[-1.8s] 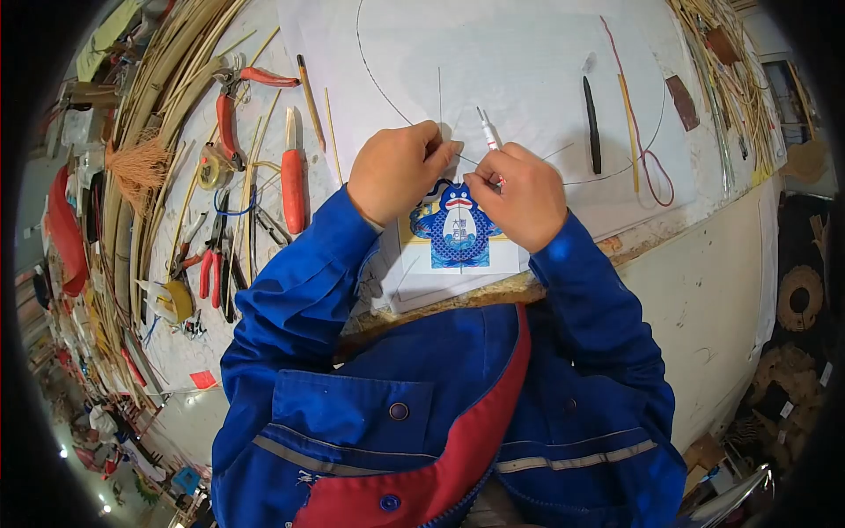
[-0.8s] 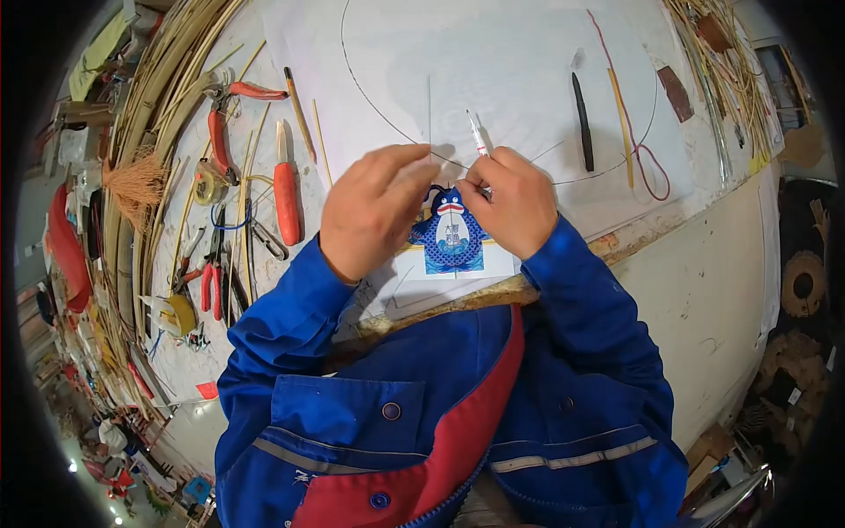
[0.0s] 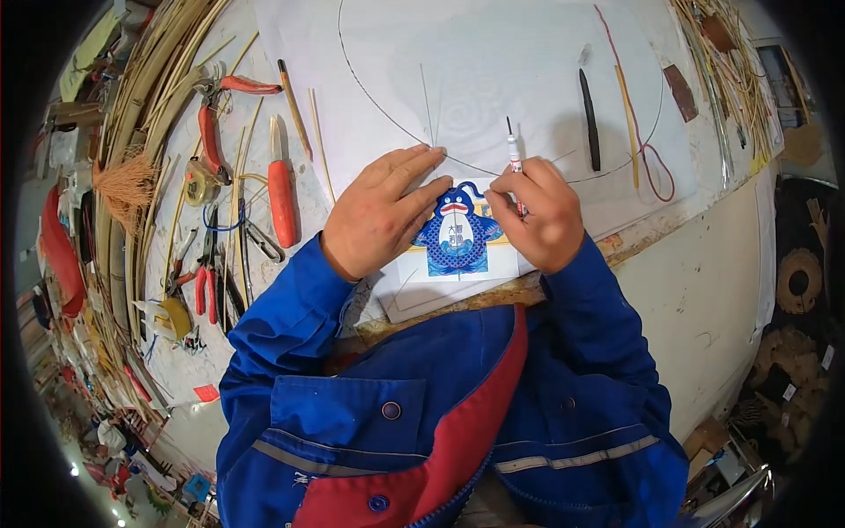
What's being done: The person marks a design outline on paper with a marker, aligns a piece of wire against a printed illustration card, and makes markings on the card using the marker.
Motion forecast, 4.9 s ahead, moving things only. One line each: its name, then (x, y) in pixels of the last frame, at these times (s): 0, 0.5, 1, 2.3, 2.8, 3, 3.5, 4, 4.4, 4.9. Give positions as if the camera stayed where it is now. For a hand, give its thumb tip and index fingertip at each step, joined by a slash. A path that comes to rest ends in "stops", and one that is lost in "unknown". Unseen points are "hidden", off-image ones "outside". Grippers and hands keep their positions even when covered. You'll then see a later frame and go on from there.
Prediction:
red and white marker: (516, 166) (520, 164) (516, 162) (517, 163) (518, 163) (517, 163) (565, 231) (549, 230) (520, 146) (493, 218)
blue fish illustration card: (456, 231) (456, 231) (456, 231) (456, 231) (456, 231) (456, 231) (456, 231) (460, 219) (464, 194) (470, 187)
thin bent wire: (432, 144) (437, 149) (432, 147) (434, 146) (437, 146) (436, 146) (380, 95) stops
left hand: (430, 210)/(448, 180) (438, 211)/(448, 183) (432, 206)/(444, 176) (430, 201)/(447, 174) (433, 198)/(448, 173) (433, 198)/(449, 172) (372, 212)/(366, 165) (403, 266)/(394, 224) (421, 259)/(417, 226) (421, 252)/(419, 227)
right hand: (499, 195)/(502, 189) (504, 195)/(507, 187) (495, 198)/(506, 189) (498, 198)/(509, 188) (498, 198)/(509, 188) (500, 199)/(509, 188) (534, 256)/(553, 219) (523, 237)/(524, 212) (521, 158)/(491, 128) (461, 214)/(458, 200)

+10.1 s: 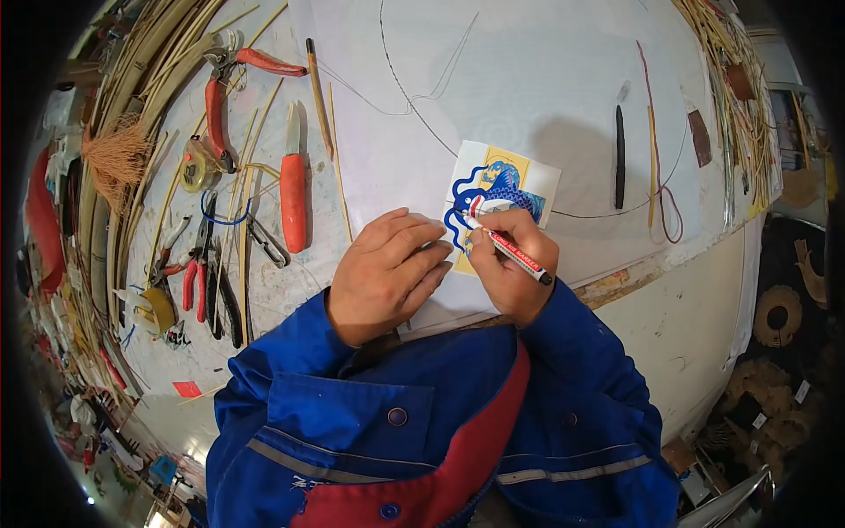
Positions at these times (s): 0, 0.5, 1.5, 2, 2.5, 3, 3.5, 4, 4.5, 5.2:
red and white marker: (508, 249) (504, 251) (505, 253) (508, 254) (562, 176) (551, 288) (580, 299) (573, 224) (559, 218) (520, 258)
blue fish illustration card: (499, 210) (499, 209) (499, 210) (499, 210) (496, 218) (483, 242) (479, 239) stops
right hand: (472, 232)/(483, 223) (468, 236)/(478, 225) (471, 239)/(480, 232) (473, 241)/(482, 233) (537, 171)/(551, 143) (532, 267)/(551, 252) (562, 280)/(579, 268) (549, 216)/(563, 190) (537, 210)/(540, 181) (493, 242)/(505, 225)

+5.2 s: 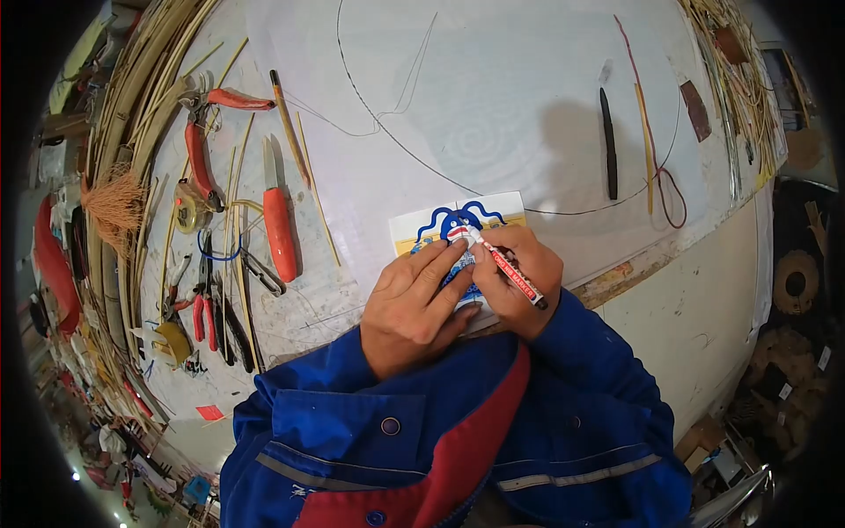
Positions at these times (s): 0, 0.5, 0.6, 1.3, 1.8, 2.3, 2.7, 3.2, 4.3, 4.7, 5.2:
red and white marker: (506, 267) (505, 265) (503, 266) (506, 265) (517, 265) (570, 256) (586, 296) (581, 300) (571, 298) stops
left hand: (463, 308)/(470, 267) (462, 308)/(470, 267) (461, 307)/(469, 268) (461, 308)/(471, 266) (463, 308)/(471, 268) (466, 306)/(474, 272) (460, 317)/(466, 293) (400, 325)/(396, 304) (409, 325)/(409, 311) stops
right hand: (477, 253)/(487, 235) (476, 254)/(484, 234) (475, 254)/(483, 234) (477, 253)/(486, 233) (483, 248)/(495, 233) (541, 246)/(547, 224) (567, 279)/(577, 258) (561, 283)/(569, 265) (547, 282)/(556, 268) stops

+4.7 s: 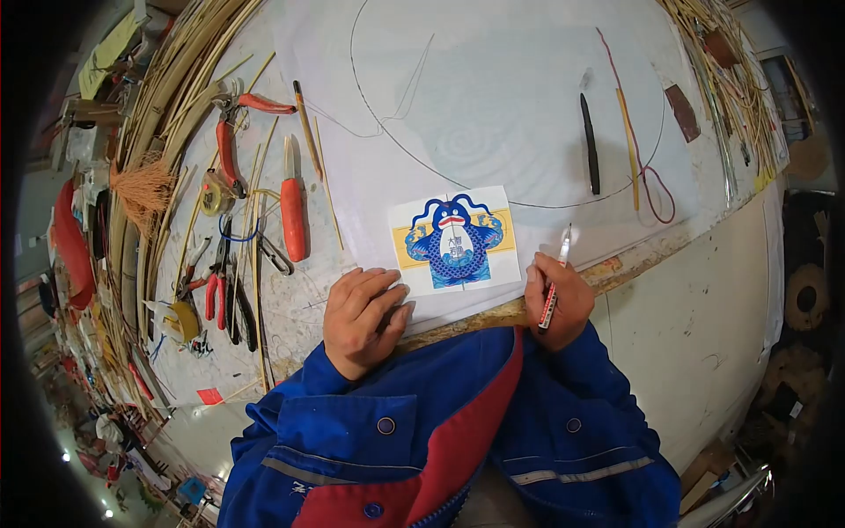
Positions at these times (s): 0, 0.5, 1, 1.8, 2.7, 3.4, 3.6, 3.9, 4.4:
left hand: (403, 307)/(402, 290) (403, 307)/(402, 290) (409, 327)/(410, 315) outside outside outside outside outside outside

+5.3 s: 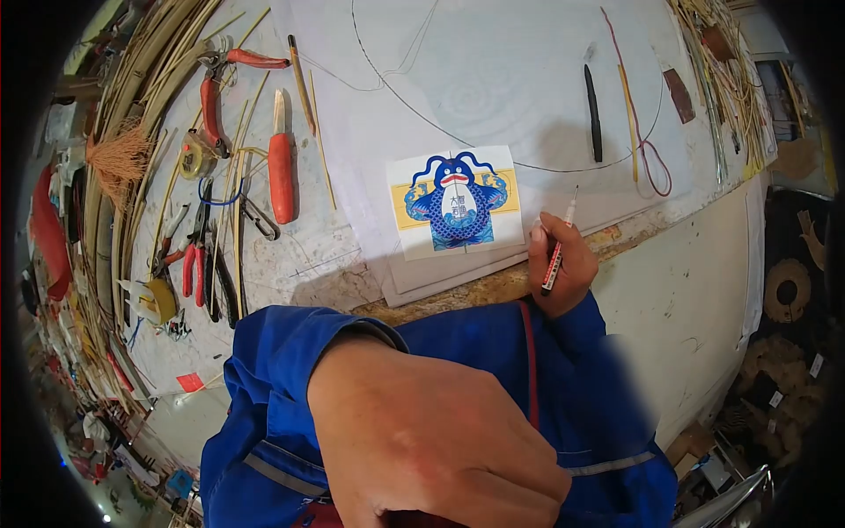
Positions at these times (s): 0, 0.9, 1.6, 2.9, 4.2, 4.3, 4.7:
left hand: outside outside/(471, 517) outside/(497, 525) outside/(471, 521) outside/(486, 522) outside/(495, 525) outside

